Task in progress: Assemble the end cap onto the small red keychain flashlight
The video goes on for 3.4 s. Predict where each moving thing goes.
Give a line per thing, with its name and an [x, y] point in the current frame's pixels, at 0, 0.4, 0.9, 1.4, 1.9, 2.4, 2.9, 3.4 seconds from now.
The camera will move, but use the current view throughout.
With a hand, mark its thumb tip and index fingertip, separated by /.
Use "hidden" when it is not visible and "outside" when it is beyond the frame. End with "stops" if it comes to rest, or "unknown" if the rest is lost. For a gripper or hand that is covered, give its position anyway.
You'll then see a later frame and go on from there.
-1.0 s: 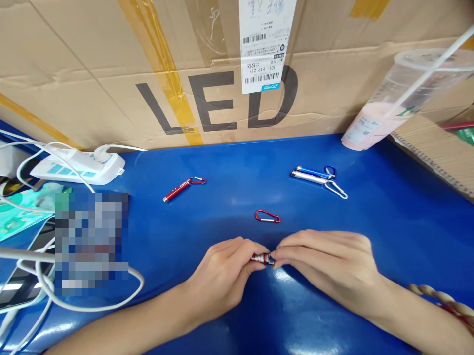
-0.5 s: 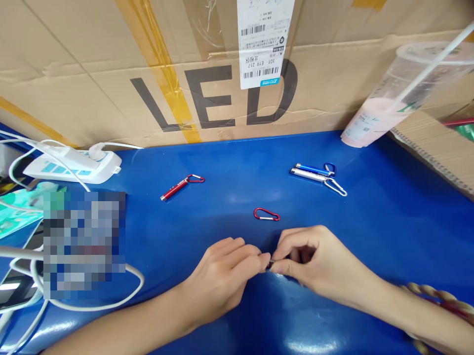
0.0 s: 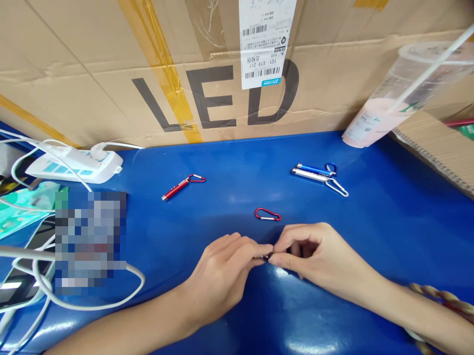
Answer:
small red keychain flashlight: [258, 257] [256, 253] [261, 264] [262, 262] [258, 258] [253, 251] stops
left hand: [259, 254]/[272, 254] [257, 251]/[270, 251] [261, 259]/[262, 276] [256, 259]/[263, 278] [261, 256]/[275, 256] [254, 249]/[267, 248] stops
right hand: [266, 253]/[275, 262] [285, 246]/[275, 256] [276, 251]/[277, 268] [266, 259]/[274, 268] [267, 255]/[275, 267] [264, 263]/[276, 262] [269, 257]/[270, 251] [270, 253]/[269, 251]

